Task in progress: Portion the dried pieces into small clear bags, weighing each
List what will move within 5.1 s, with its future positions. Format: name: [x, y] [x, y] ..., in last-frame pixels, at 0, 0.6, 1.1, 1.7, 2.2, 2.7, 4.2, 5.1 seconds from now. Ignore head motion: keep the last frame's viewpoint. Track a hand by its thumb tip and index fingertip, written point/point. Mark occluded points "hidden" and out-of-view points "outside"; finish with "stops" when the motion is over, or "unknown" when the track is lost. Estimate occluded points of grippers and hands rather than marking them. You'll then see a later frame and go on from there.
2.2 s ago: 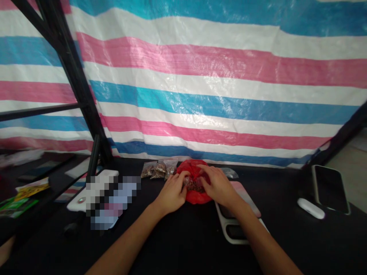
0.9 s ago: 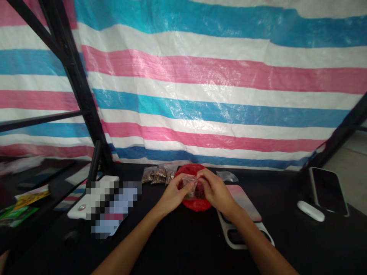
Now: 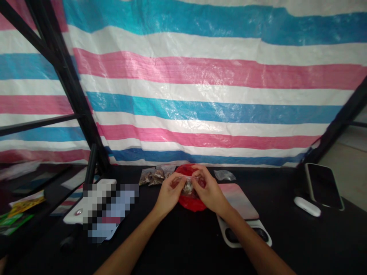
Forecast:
small clear zip bag: [188, 186] [208, 184] [236, 198] [238, 198] [229, 193] [202, 181] [196, 186] [194, 189]
left hand: [188, 177]/[188, 180] [187, 183]/[192, 179] [192, 193]/[194, 200] [185, 189]/[187, 197] [183, 188]/[185, 196] [188, 184]/[190, 187] [192, 184]/[190, 190] [194, 187]/[190, 191]
right hand: [192, 177]/[192, 168] [214, 175]/[209, 163] [235, 178]/[225, 174] [230, 188]/[240, 191] [228, 198]/[232, 190] [201, 185]/[198, 175] [194, 193]/[190, 183] [191, 191]/[193, 194]

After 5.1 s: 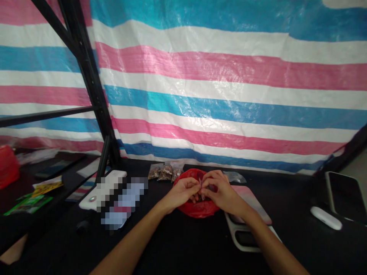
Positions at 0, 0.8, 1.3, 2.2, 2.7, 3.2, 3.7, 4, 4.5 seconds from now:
small clear zip bag: [204, 189] [201, 185] [206, 185] [209, 186] [208, 179] [197, 185] stops
left hand: [205, 186]/[200, 190] [200, 184]/[195, 187] [192, 176]/[190, 178] [192, 176]/[192, 180] [201, 185]/[196, 184] [193, 172]/[196, 173] [195, 176]/[201, 180] [194, 176]/[202, 175] [196, 176]/[198, 178]
right hand: [200, 190]/[202, 193] [203, 186]/[203, 180] [207, 189]/[202, 184] [208, 188]/[199, 177] [204, 181]/[202, 174] [205, 174]/[207, 170] [208, 177]/[206, 168] [209, 176]/[209, 166] [204, 179]/[204, 167]

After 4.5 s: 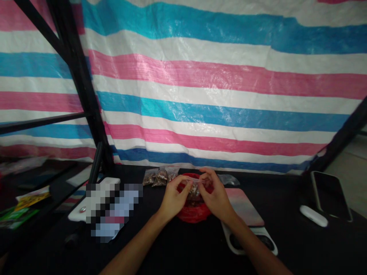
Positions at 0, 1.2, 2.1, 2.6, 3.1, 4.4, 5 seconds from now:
small clear zip bag: [194, 190] [236, 195] [240, 204] [240, 204] [229, 187] [161, 179] [164, 184]
small clear zip bag: [229, 180] [229, 180] [229, 180] [229, 180] hidden [221, 170] [192, 183]
left hand: [191, 180]/[193, 182] [187, 184]/[190, 176] [183, 186]/[189, 180] [182, 185]/[188, 181] [185, 184]/[189, 181] [162, 173]/[165, 169] [190, 177]/[193, 177]
right hand: [199, 183]/[199, 171] [228, 181]/[224, 167] [239, 172]/[232, 168] [233, 172]/[233, 175] [222, 185]/[224, 177] [223, 169]/[217, 169] [199, 183]/[192, 181]

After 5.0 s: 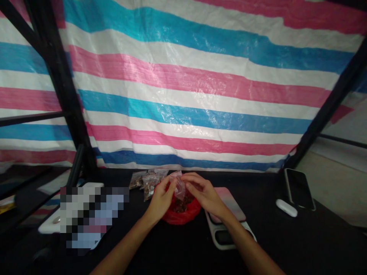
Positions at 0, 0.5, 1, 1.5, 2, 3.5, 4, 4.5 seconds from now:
small clear zip bag: [178, 185] [165, 181] [180, 193] [171, 191] [164, 187] [163, 179] [175, 190] [175, 191]
red plastic bag of dried pieces: [181, 202] [181, 202] [181, 202] [181, 187] [185, 187] [186, 195] stops
left hand: [177, 179]/[181, 179] [166, 178]/[165, 182] [179, 207]/[180, 197] [176, 197]/[168, 194] [170, 196]/[169, 182] [175, 185]/[171, 176] [175, 195]/[177, 189] [178, 193]/[178, 184]
right hand: [185, 185]/[179, 183] [191, 197]/[180, 191] [191, 192]/[188, 186] [191, 196]/[187, 191] [194, 193]/[187, 185] [187, 188]/[184, 185] [182, 194]/[180, 185] [188, 191]/[180, 181]

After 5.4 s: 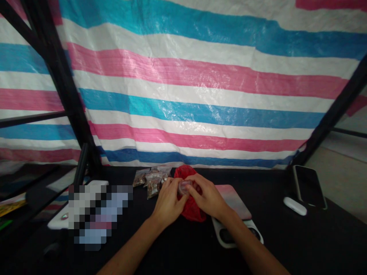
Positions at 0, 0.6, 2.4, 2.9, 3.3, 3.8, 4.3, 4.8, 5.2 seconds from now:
small clear zip bag: [182, 188] [173, 186] [170, 183] [169, 183] [166, 181] [164, 184] [165, 182] [168, 193] [168, 193]
red plastic bag of dried pieces: [190, 194] [190, 194] [190, 194] [190, 188] stops
small clear scoop cup: [187, 186] [190, 189] [192, 177] [195, 190] [192, 189] [188, 192] [189, 191] [190, 188] [190, 187]
left hand: [186, 191]/[186, 186] [182, 191]/[176, 184] [178, 182]/[175, 182] [181, 192]/[175, 180] [179, 186]/[170, 178] [175, 188]/[173, 181] [175, 188]/[175, 184] [176, 190]/[174, 188] [175, 190]/[174, 188]
right hand: [188, 186]/[184, 183] [195, 192]/[185, 185] [197, 181]/[187, 172] [199, 196]/[189, 191] [196, 196]/[189, 190] [193, 196]/[187, 187] stops

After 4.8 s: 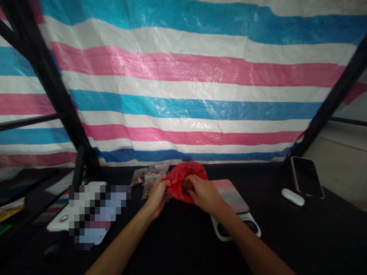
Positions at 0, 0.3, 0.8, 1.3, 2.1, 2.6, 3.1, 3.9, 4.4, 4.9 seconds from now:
small clear zip bag: [165, 191] [165, 191] [162, 177] [172, 186] [169, 184] [164, 181] [166, 182] [161, 179] [167, 180] [175, 185]
small clear scoop cup: [188, 185] [187, 184] [188, 183] [188, 180] [189, 178] [188, 186] [185, 189] [183, 189] [185, 179] [181, 180]
left hand: [172, 187]/[171, 185] [172, 188]/[171, 186] [171, 180]/[167, 176] [176, 187]/[177, 187] [176, 184]/[172, 187] [171, 185]/[167, 178] [174, 188]/[170, 180] [169, 176]/[166, 176] [173, 181]/[170, 179] [180, 187]/[177, 182]
right hand: [191, 192]/[186, 184] [189, 192]/[185, 183] [190, 191]/[187, 184] [191, 186]/[186, 177] [194, 184]/[184, 175] [193, 190]/[184, 183] [188, 193]/[182, 185] [188, 196]/[180, 186] [187, 185]/[184, 175] [187, 184]/[174, 177]

